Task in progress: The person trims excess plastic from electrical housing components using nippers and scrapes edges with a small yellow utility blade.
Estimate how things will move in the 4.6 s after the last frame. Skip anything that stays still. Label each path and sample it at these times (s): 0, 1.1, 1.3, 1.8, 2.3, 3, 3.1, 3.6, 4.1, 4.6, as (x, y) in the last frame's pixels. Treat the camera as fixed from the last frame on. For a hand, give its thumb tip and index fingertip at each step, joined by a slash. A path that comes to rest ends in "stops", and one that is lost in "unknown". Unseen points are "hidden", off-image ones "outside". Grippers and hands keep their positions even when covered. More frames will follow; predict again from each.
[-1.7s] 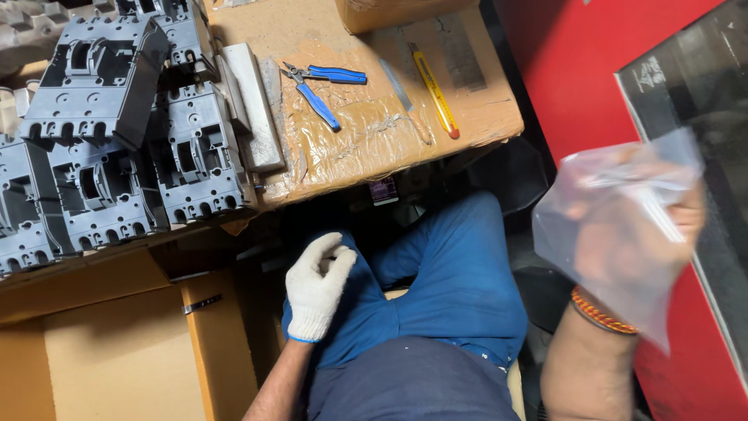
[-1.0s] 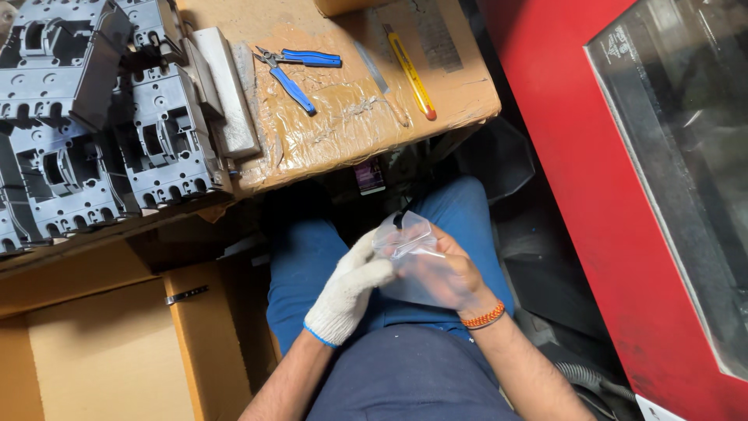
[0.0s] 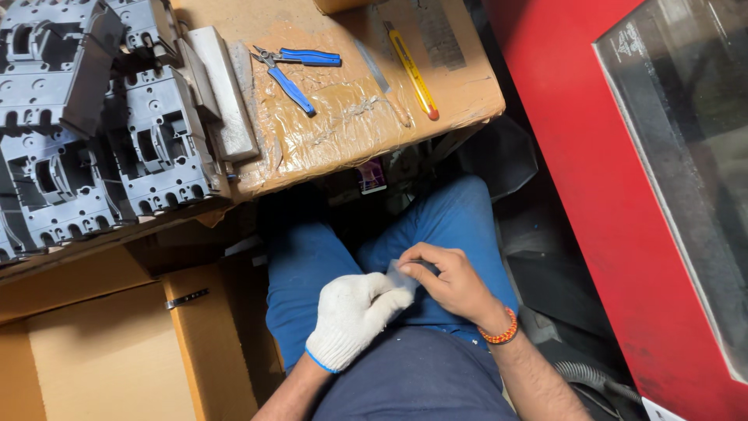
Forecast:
clear plastic bag: (401, 278) (379, 251) (373, 229) (370, 248) (371, 251) (364, 246) stops
grey plastic breaker housing: (49, 66) (49, 66) (49, 66) (49, 66) (49, 66) (49, 66) (49, 66) (49, 66) (49, 66) (93, 86)
left hand: (406, 295)/(390, 303) (385, 264)/(377, 285) (380, 257)/(376, 265) (349, 250)/(350, 238) (350, 248)/(353, 237) (343, 250)/(344, 237) (343, 249)/(343, 236) (344, 247)/(345, 237) stops
right hand: (405, 267)/(404, 262) (405, 247)/(403, 240) (389, 256)/(395, 241) (389, 264)/(391, 250) (399, 260)/(399, 248) (436, 238)/(431, 211) (457, 216)/(455, 188) (367, 118)/(365, 67) (87, 38)/(107, 8) (76, 110)/(92, 92)

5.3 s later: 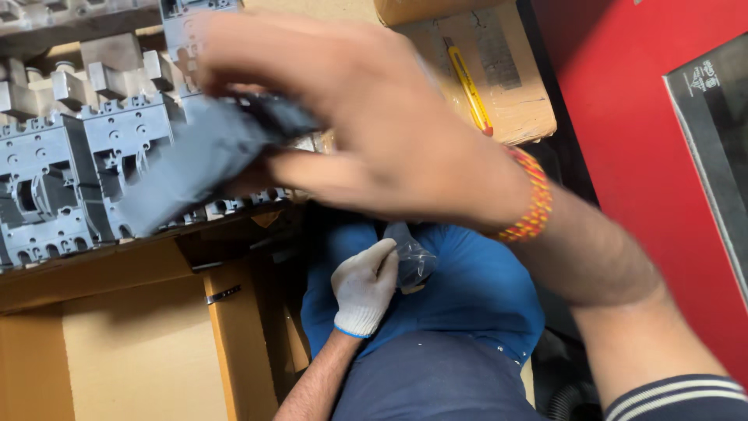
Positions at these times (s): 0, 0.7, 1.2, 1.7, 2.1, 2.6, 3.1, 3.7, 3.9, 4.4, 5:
clear plastic bag: (410, 255) (406, 247) (398, 236) (405, 244) (406, 246) (403, 263) (427, 256) (422, 282) (431, 280) (400, 274) (396, 321)
grey plastic breaker housing: (216, 152) (445, 272) (439, 263) (433, 261) (429, 269) (427, 294) (426, 282) (419, 290) (428, 288) (411, 283) (390, 320)
left hand: (392, 252)/(392, 244) (396, 247)/(394, 239) (414, 253)/(402, 274) (428, 265)/(430, 261) (419, 265)/(421, 254) (412, 285)/(417, 281) (401, 270)/(405, 267) (400, 275)/(409, 278) (402, 279)/(414, 278) (434, 339)/(429, 295) (394, 332)/(382, 308)
right hand: (288, 160)/(247, 75) (467, 293)/(472, 268) (465, 300)/(472, 272) (459, 285)/(464, 261) (459, 275)/(442, 267) (435, 294)/(425, 270) (450, 278)/(438, 253) (457, 289)/(447, 251) (436, 314)/(432, 249) (405, 305)/(385, 276) (402, 305)/(387, 246)

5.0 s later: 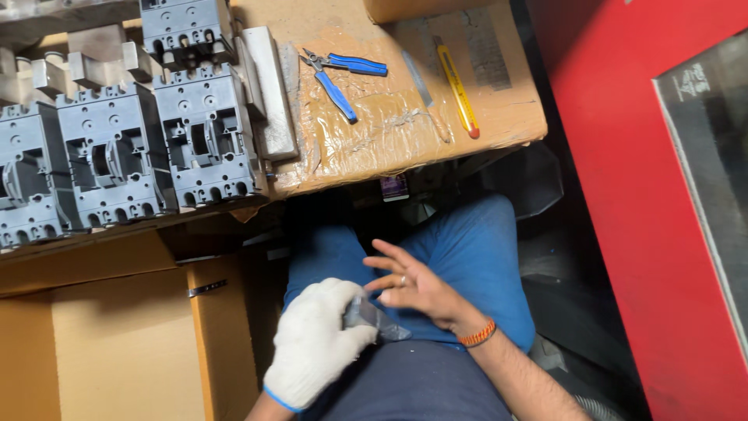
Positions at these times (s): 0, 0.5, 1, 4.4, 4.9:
clear plastic bag: (374, 319) outside outside hidden hidden
grey plastic breaker housing: (368, 318) outside outside hidden hidden
red sliding machine door with window: (701, 193) (701, 193) (701, 193) outside outside
left hand: (371, 330)/(361, 306) (1, 403)/outside outside outside outside
right hand: (385, 304)/(375, 243) (381, 241)/(375, 236) (373, 253)/(369, 247) unknown

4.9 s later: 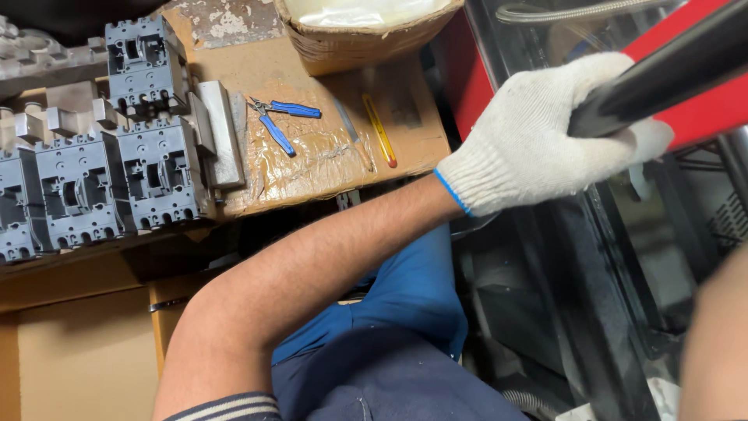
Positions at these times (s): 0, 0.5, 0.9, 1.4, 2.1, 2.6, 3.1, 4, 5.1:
grey plastic breaker housing: hidden (675, 347) (384, 307) (378, 314) (413, 335) (335, 298) (287, 281) (302, 277) (280, 280)
red sliding machine door with window: (573, 53) (537, 111) (548, 127) (588, 148) (621, 245) (612, 244) stops
left hand: (663, 140)/(661, 99) (490, 306)/(490, 186) (411, 346)/(386, 289) (407, 353)/(373, 294) (431, 385)/(400, 298) (361, 330)/(328, 275) (317, 298)/(282, 260) (273, 268)/(290, 247) (251, 271)/(257, 250)

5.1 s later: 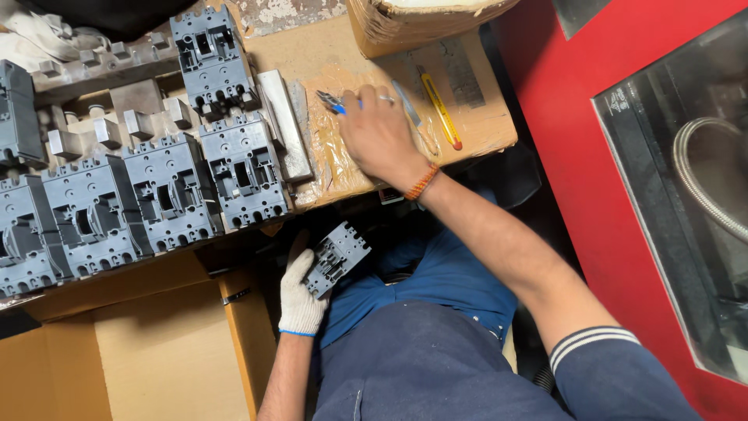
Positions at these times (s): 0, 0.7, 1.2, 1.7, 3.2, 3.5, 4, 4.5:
grey plastic breaker housing: (335, 260) (400, 187) (403, 113) (401, 108) (405, 93) (387, 126) (413, 90) (401, 107)
blue-handled nippers: (337, 105) (465, 225) (448, 215) (423, 174) (479, 209) (478, 208) (479, 210) (471, 209)
left hand: (308, 253)/(309, 232) (413, 201)/(402, 175) (428, 111)/(405, 111) (428, 102)/(402, 95) (419, 103)/(418, 44) (375, 147)/(363, 122) (407, 114)/(419, 66) (405, 107)/(395, 103)
right hand: (346, 118)/(350, 96) (462, 224)/(449, 216) (432, 233)/(446, 200) (416, 193)/(431, 150) (470, 223)/(472, 210) (467, 219)/(471, 206) (466, 218)/(471, 207) (461, 216)/(465, 206)

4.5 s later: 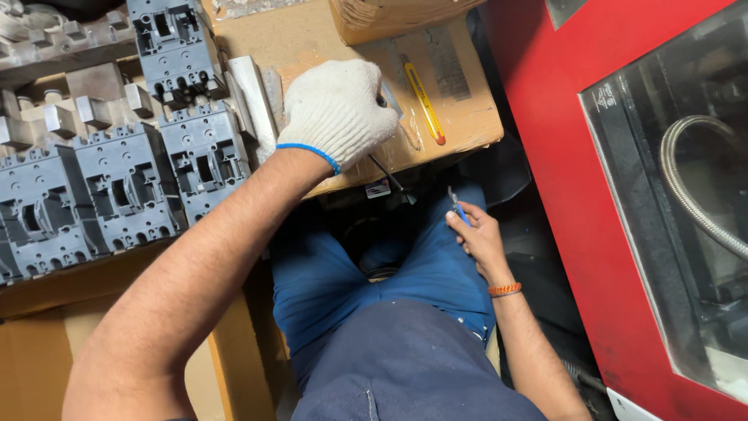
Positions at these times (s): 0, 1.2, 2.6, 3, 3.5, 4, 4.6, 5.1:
grey plastic breaker housing: (376, 108) (360, 102) (355, 127) (336, 248) (324, 264) (325, 261) (325, 262) (356, 211)
blue-handled nippers: (458, 209) (382, 164) (476, 201) (460, 216) (375, 159) (317, 95) stops
wooden-handled flat metal file: (406, 123) (406, 123) (406, 123) (406, 123) (406, 123) (406, 123) (396, 105) (457, 220)
left hand: (380, 108)/(370, 103) (383, 104)/(363, 104) (380, 136)/(361, 101) (325, 240)/(326, 217) (301, 251)/(309, 242) (300, 249)/(308, 237) (300, 252)/(308, 239) (359, 225)/(357, 192)
right hand: (447, 216)/(453, 205) (378, 185)/(387, 163) (472, 197)/(471, 192) (446, 221)/(456, 200) (358, 182)/(378, 133) (372, 111)/(370, 91) (405, 109)/(411, 114) (460, 214)/(454, 231)

